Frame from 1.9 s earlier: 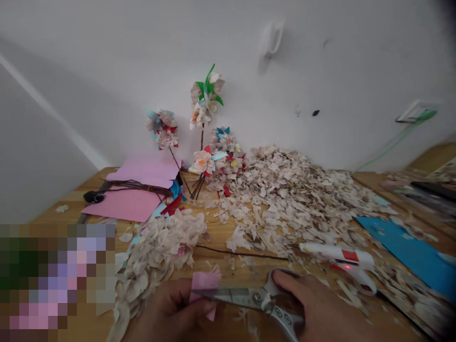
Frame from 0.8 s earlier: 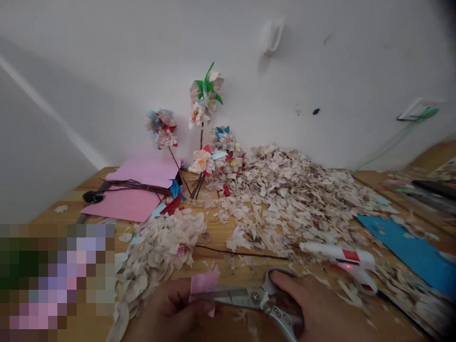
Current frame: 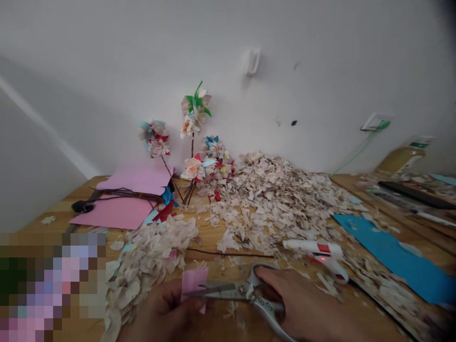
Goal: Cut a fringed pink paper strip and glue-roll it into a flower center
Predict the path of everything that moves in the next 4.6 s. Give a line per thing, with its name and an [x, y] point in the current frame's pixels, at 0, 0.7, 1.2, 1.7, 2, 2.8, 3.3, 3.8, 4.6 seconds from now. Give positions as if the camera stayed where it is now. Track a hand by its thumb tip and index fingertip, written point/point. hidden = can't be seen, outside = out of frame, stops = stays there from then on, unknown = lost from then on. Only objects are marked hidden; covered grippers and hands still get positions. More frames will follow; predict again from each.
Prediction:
left hand: [207, 304]/[205, 313] [203, 303]/[205, 310] [203, 302]/[204, 309] [207, 301]/[205, 311] [206, 299]/[208, 302] [214, 296]/[213, 312] [215, 294]/[215, 309] [215, 296]/[214, 313] [211, 299]/[213, 310]
right hand: [270, 339]/[262, 296] [269, 341]/[264, 297] outside/[263, 295] outside/[266, 296] [261, 328]/[261, 291] [272, 320]/[256, 292] [271, 321]/[259, 299] [269, 334]/[264, 302] [273, 327]/[263, 302]

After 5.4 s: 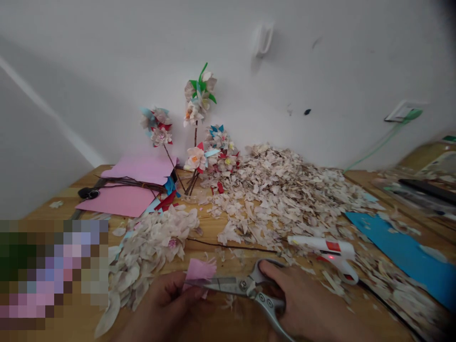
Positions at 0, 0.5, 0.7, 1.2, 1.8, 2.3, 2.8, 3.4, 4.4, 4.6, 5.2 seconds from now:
left hand: [211, 289]/[212, 301] [205, 293]/[214, 300] [207, 288]/[210, 299] [210, 287]/[210, 299] [211, 290]/[214, 296] [213, 288]/[213, 296] [212, 289]/[213, 299] [209, 287]/[213, 291] [209, 288]/[210, 297] [211, 285]/[213, 293] [211, 290]/[211, 300]
right hand: [269, 327]/[265, 289] [268, 328]/[261, 289] [267, 334]/[262, 289] [273, 322]/[265, 285] [269, 327]/[264, 290] [269, 335]/[263, 289] [271, 332]/[262, 283] [272, 341]/[258, 283] [269, 341]/[264, 289] [270, 339]/[263, 289] [273, 329]/[262, 287]

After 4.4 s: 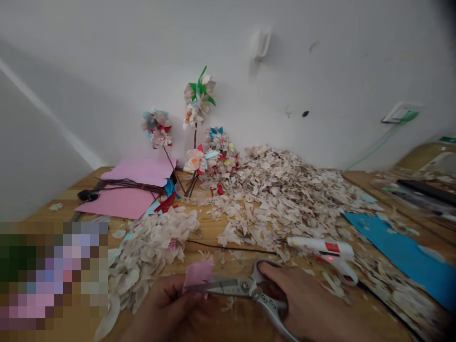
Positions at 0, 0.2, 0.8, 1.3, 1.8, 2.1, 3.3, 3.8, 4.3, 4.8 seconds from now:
left hand: [209, 290]/[210, 300] [212, 287]/[213, 295] [211, 292]/[211, 302] [210, 298]/[213, 302] [209, 290]/[213, 293] [215, 292]/[215, 296] [209, 290]/[211, 298] [212, 291]/[213, 298] [209, 286]/[214, 292] [210, 289]/[215, 292]
right hand: outside/[264, 290] [270, 341]/[263, 291] [274, 331]/[263, 289] [271, 339]/[267, 292] [273, 339]/[264, 293] [272, 334]/[262, 291] [271, 337]/[262, 291] [272, 338]/[268, 294] [272, 333]/[264, 292] [274, 335]/[261, 292]

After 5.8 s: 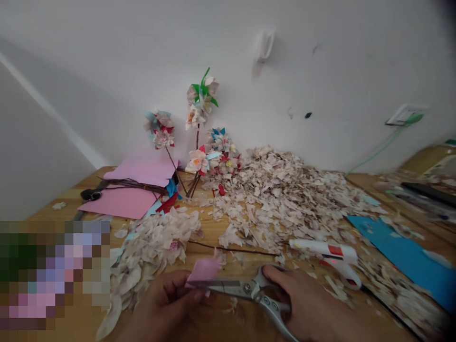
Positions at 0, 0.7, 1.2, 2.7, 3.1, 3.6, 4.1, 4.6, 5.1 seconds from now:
left hand: [209, 291]/[212, 294] [211, 288]/[213, 289] [209, 289]/[210, 294] [204, 281]/[207, 281] [205, 283]/[207, 284] [203, 281]/[204, 276] [206, 285]/[204, 285] [205, 283]/[205, 283] [202, 279]/[206, 274]
right hand: [275, 336]/[269, 298] outside/[266, 297] [271, 341]/[269, 295] [270, 339]/[264, 292] [274, 341]/[269, 295] [273, 328]/[261, 286] outside/[260, 287] outside/[269, 296] [277, 327]/[269, 294]

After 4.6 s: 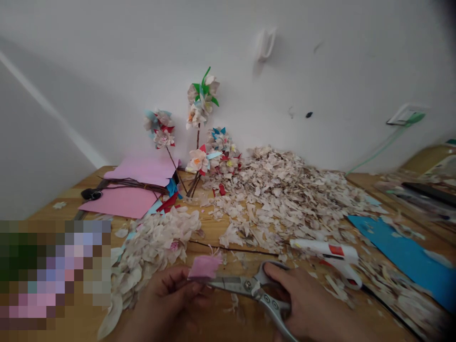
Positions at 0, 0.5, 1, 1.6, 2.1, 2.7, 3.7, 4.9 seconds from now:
left hand: [206, 283]/[206, 283] [203, 279]/[206, 274] [201, 279]/[204, 275] [204, 291]/[201, 289] [204, 295]/[197, 295] [208, 302]/[196, 291] [200, 283]/[196, 285] [203, 297]/[194, 289]
right hand: outside/[269, 296] [278, 327]/[270, 294] [278, 319]/[262, 275] outside/[265, 291] [278, 341]/[265, 293] [278, 340]/[271, 296] outside/[262, 287] [277, 326]/[264, 291]

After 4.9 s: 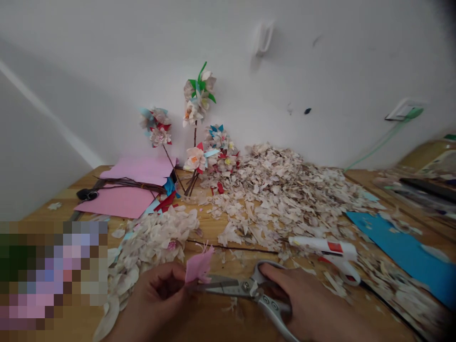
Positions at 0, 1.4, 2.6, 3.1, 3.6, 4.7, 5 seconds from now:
small pink paper strip: [199, 266] [196, 261] [197, 263] [198, 263] [195, 259] stops
left hand: [201, 298]/[192, 290] [197, 280]/[192, 284] [203, 290]/[194, 287] [200, 279]/[194, 286] [197, 276]/[193, 279] [200, 275]/[194, 274] [201, 277]/[196, 276]
right hand: [276, 323]/[263, 290] [275, 338]/[266, 287] [276, 336]/[271, 295] [282, 314]/[274, 294] [279, 336]/[266, 288] outside/[261, 284] outside/[260, 284]

